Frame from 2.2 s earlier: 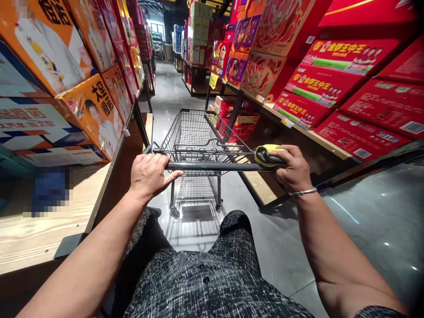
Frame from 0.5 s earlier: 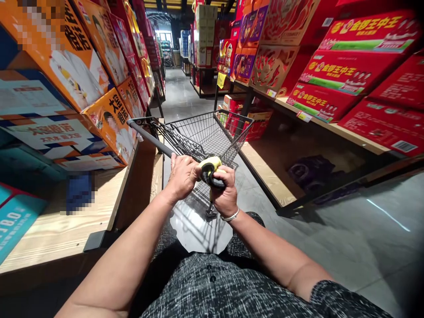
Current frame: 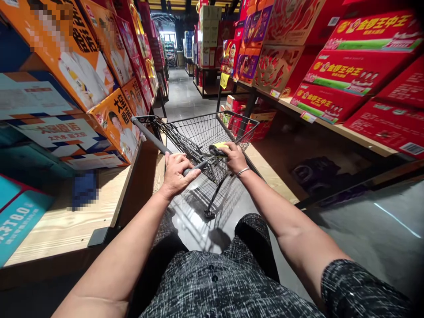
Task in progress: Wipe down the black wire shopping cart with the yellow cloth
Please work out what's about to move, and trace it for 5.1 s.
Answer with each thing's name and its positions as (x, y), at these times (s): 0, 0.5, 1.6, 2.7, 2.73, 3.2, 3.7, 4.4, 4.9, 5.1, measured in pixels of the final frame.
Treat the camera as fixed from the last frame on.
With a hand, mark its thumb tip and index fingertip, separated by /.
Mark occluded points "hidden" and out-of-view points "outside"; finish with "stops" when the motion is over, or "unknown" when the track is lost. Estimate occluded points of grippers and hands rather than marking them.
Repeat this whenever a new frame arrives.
black wire shopping cart: (204, 150) (206, 151) (209, 165) (209, 161) (209, 160) (207, 158) (213, 158) (218, 164) (215, 161) (212, 163)
yellow and grey cloth: (219, 149) (206, 152) (199, 155) hidden hidden (185, 138) (203, 170) (191, 141) (193, 157) (202, 167)
left hand: (198, 169)/(192, 173) (171, 166)/(174, 160) (137, 163)/(142, 154) (163, 154)/(166, 152) (164, 155)/(167, 152) (191, 162)/(186, 166) (185, 148)/(185, 151) (182, 148)/(174, 131) (179, 147)/(174, 129) (179, 146)/(172, 128)
right hand: (228, 156)/(218, 150) (212, 156)/(206, 156) (202, 161)/(194, 153) unknown

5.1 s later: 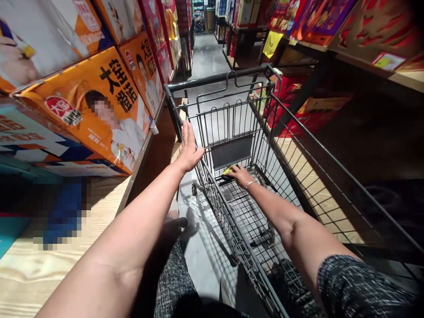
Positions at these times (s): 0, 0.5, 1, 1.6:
yellow and grey cloth: (228, 174) (237, 133) (244, 143) (251, 161)
left hand: (200, 149)/(193, 120) (199, 149)/(201, 133) (200, 150)/(199, 137) (203, 150)/(200, 130)
right hand: (235, 175)/(225, 174) (241, 146)/(236, 131) (250, 150)/(244, 137) (254, 171)/(249, 160)

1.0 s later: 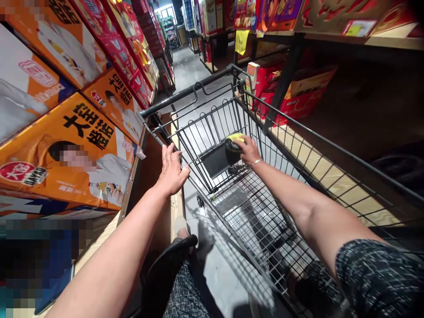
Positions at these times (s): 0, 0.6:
yellow and grey cloth: (234, 146) (247, 161)
right hand: (241, 151)/(232, 140) (253, 171)/(245, 160)

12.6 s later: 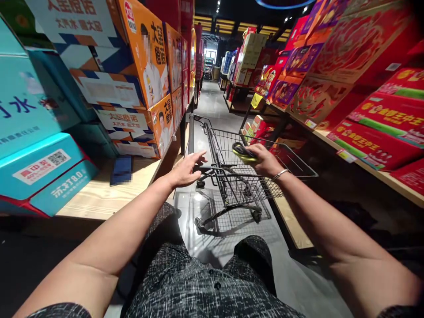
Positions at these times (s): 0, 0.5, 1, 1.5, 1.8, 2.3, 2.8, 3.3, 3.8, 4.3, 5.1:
black wire shopping cart: (242, 172) (232, 165) (237, 161) (240, 163) (240, 164) (240, 165) (240, 163) (239, 163) (241, 163) (245, 165) (242, 164)
yellow and grey cloth: (244, 153) (201, 165) (221, 154) (212, 162) (205, 161) (195, 172) (225, 172) (231, 169) (243, 164) (242, 163) (203, 164)
left hand: (200, 173)/(209, 151) (195, 159)/(201, 148) (215, 160)/(214, 156) (208, 162)/(208, 161) (208, 166)/(206, 160) (186, 143)/(200, 143) (209, 158)/(209, 157) (214, 164)/(211, 154) (211, 166)/(202, 162) (209, 155)/(195, 158) (202, 151)/(196, 155)
right hand: (243, 161)/(240, 150) (202, 182)/(196, 175) (226, 153)/(225, 145) (200, 178)/(215, 147) (202, 174)/(201, 161) (189, 183)/(185, 179) (224, 178)/(219, 173) (237, 178)/(229, 165) (247, 172)/(241, 164) (247, 176)/(240, 163) (204, 174)/(197, 172)

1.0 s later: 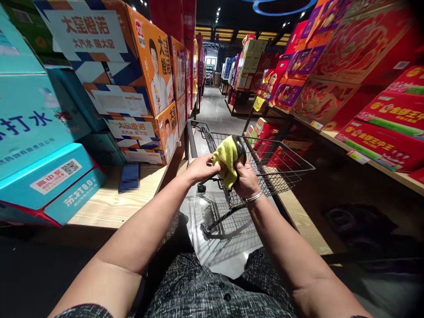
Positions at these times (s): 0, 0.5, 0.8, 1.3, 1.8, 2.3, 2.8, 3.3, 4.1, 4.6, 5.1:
yellow and grey cloth: (229, 159) (219, 168) (213, 166) (202, 178) (233, 178) (238, 174) (250, 169) (249, 167) (210, 169) (222, 191) (233, 172)
left hand: (223, 166)/(221, 161) (216, 168)/(215, 166) (216, 172)/(213, 165) (194, 149)/(207, 148) (217, 163)/(216, 162) (222, 169)/(218, 160) (218, 171)/(208, 167) (216, 161)/(202, 164) (208, 157)/(203, 160) (220, 172)/(215, 172) (217, 172)/(216, 172)
right hand: (234, 159)/(232, 150) (208, 184)/(223, 153) (210, 180)/(208, 167) (197, 190)/(193, 185) (232, 184)/(227, 179) (245, 183)/(235, 170) (254, 177)/(247, 168) (254, 181)/(247, 167) (211, 180)/(204, 178) (218, 201)/(218, 195) (234, 181)/(228, 180)

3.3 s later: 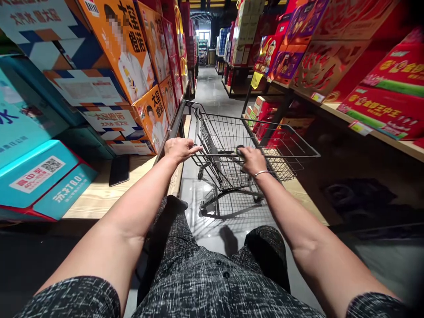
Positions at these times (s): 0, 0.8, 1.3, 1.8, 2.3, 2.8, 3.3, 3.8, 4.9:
black wire shopping cart: (242, 152) (238, 151) (238, 151) (236, 155) (237, 157) (237, 157) (239, 161) (241, 154) (237, 154)
yellow and grey cloth: (240, 150) (199, 156) (217, 176) (225, 156) (225, 155) (225, 156) (225, 160) (231, 180) (232, 161)
left hand: (202, 146)/(190, 151) (195, 143)/(190, 147) (209, 157)/(205, 158) (206, 158)/(205, 158) (140, 162)/(129, 156) (154, 162)/(147, 156) (223, 162)/(218, 153) (219, 160)/(218, 156) (206, 143)/(200, 150)
right hand: (246, 163)/(238, 150) (201, 166)/(194, 165) (213, 186)/(212, 181) (226, 166)/(220, 165) (229, 165)/(221, 159) (229, 166)/(221, 159) (224, 170)/(218, 169) (233, 187)/(226, 187) (232, 170)/(226, 167)

